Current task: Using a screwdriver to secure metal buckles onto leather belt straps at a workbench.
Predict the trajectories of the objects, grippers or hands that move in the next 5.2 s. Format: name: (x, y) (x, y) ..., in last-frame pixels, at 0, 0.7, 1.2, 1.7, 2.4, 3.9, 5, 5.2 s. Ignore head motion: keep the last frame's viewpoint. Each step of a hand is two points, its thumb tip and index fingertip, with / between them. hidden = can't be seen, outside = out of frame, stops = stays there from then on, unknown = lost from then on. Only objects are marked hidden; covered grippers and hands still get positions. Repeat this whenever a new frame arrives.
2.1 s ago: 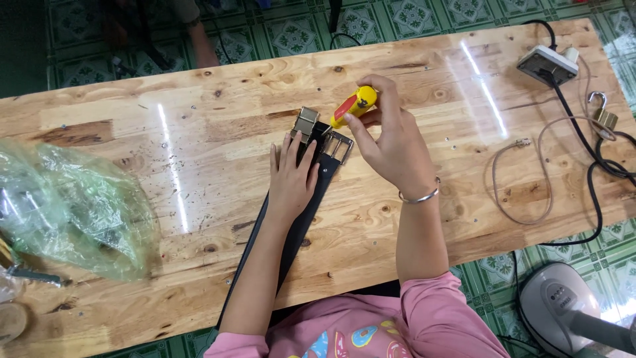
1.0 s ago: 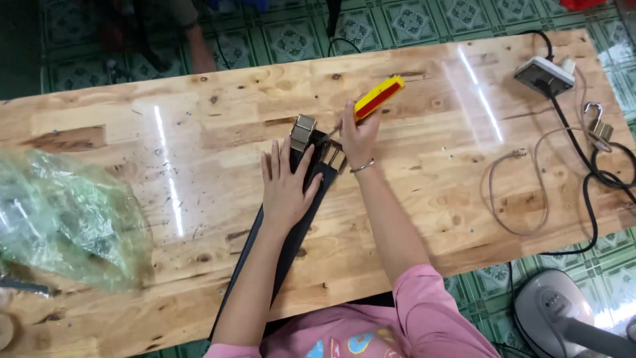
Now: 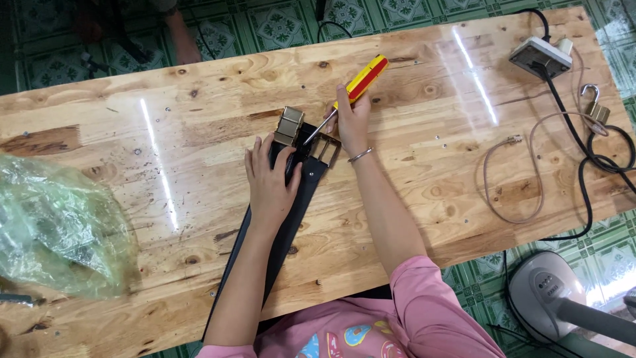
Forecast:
yellow and red screwdriver: (353, 92) (347, 90) (349, 89) (349, 88) (347, 90) (352, 87) (345, 86) (339, 91)
left hand: (300, 163)/(293, 149) (295, 158)/(292, 149) (294, 153)/(293, 147) (303, 164)/(295, 153) (300, 187)/(300, 161) (305, 157)/(294, 151) stops
right hand: (341, 86)/(347, 87) (336, 84)/(341, 87) (337, 84)/(341, 88) (339, 83)/(341, 85) (339, 84)/(338, 88) (341, 83)/(342, 84) (338, 82)/(336, 86) (338, 82)/(329, 91)

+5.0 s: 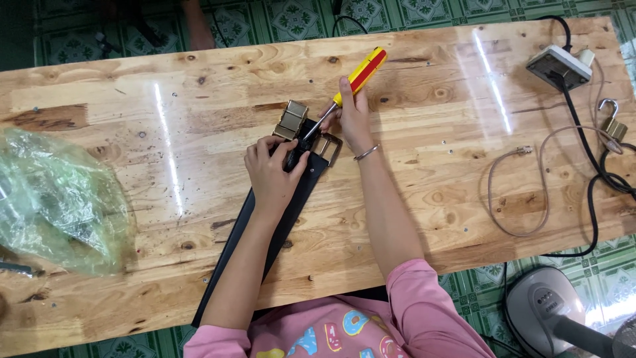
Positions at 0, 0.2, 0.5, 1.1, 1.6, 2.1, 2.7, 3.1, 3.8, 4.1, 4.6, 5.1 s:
yellow and red screwdriver: (353, 84) (346, 88) (370, 86) (357, 86) (355, 85) (354, 85) (357, 85) (354, 83) (355, 84) (355, 84) stops
right hand: (345, 79)/(344, 82) (345, 79)/(337, 87) (366, 77)/(362, 79) (349, 79)/(349, 80) (345, 82)/(346, 82) (345, 83)/(346, 82) (343, 81)/(344, 86) (339, 81)/(338, 86) (340, 84)/(341, 85) (341, 82)/(342, 86) (344, 82)/(344, 87) (351, 81)/(352, 80)

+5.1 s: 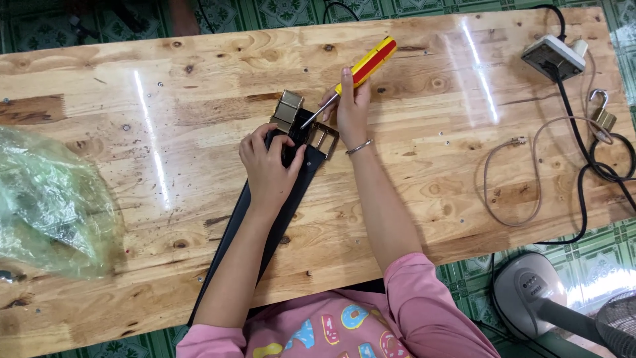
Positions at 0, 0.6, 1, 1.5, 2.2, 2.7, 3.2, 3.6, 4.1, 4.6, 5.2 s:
left hand: (302, 146)/(288, 150) (301, 146)/(288, 151) (301, 145)/(288, 150) (302, 145)/(289, 150) (301, 146)/(288, 150) (301, 146)/(288, 151) (301, 146)/(288, 151) (301, 146)/(288, 151) (302, 146)/(288, 151) (302, 148)/(288, 151) (302, 147)/(292, 129)

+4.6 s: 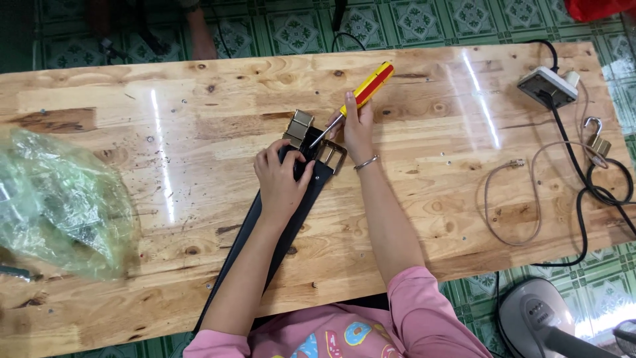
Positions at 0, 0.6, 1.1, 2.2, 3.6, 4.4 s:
left hand: (312, 162)/(299, 165) (312, 161)/(304, 144) (312, 163)/(308, 148) (312, 161)/(302, 149) stops
right hand: (352, 94)/(352, 93) (366, 88)/(360, 94) (370, 89)/(363, 94) (355, 95)/(355, 94) stops

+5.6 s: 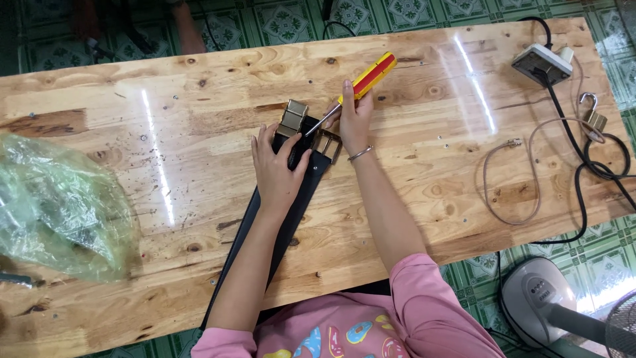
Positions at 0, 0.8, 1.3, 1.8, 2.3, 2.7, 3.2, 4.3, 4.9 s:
yellow and red screwdriver: (359, 87) (358, 87) (358, 89) (369, 131) (369, 135) (372, 134) (369, 137) (370, 136) (371, 142)
right hand: (349, 82)/(351, 84) (348, 83)/(349, 84) (348, 88)/(350, 88) (355, 123)/(354, 127) (357, 125)/(355, 129) (359, 123)/(357, 127) (357, 127)/(355, 131) (358, 124)/(355, 129) (358, 130)/(358, 134)

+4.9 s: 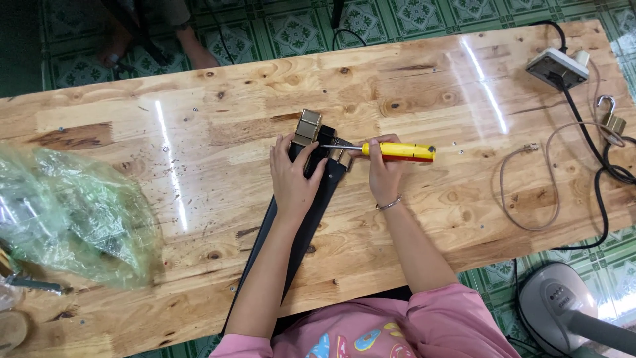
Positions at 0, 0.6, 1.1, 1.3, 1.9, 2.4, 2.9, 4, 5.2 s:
yellow and red screwdriver: (386, 150) (402, 146) (406, 144) (403, 151) (354, 165) (353, 164) (354, 163) (366, 156) (365, 157)
left hand: (326, 159)/(315, 145) (325, 159)/(321, 145) (325, 159)/(321, 145) (324, 159)/(320, 146) (307, 153)/(290, 136) (308, 155)/(305, 133) (309, 155)/(305, 133) (326, 158)/(322, 144) (325, 157)/(323, 143)
right hand: (373, 139)/(373, 143) (398, 134)/(391, 135) (399, 130)/(396, 130) (397, 133)/(397, 131) (341, 153)/(345, 154) (338, 155)/(341, 153) (341, 153)/(342, 151) (353, 143)/(356, 141) (351, 145)/(353, 142)

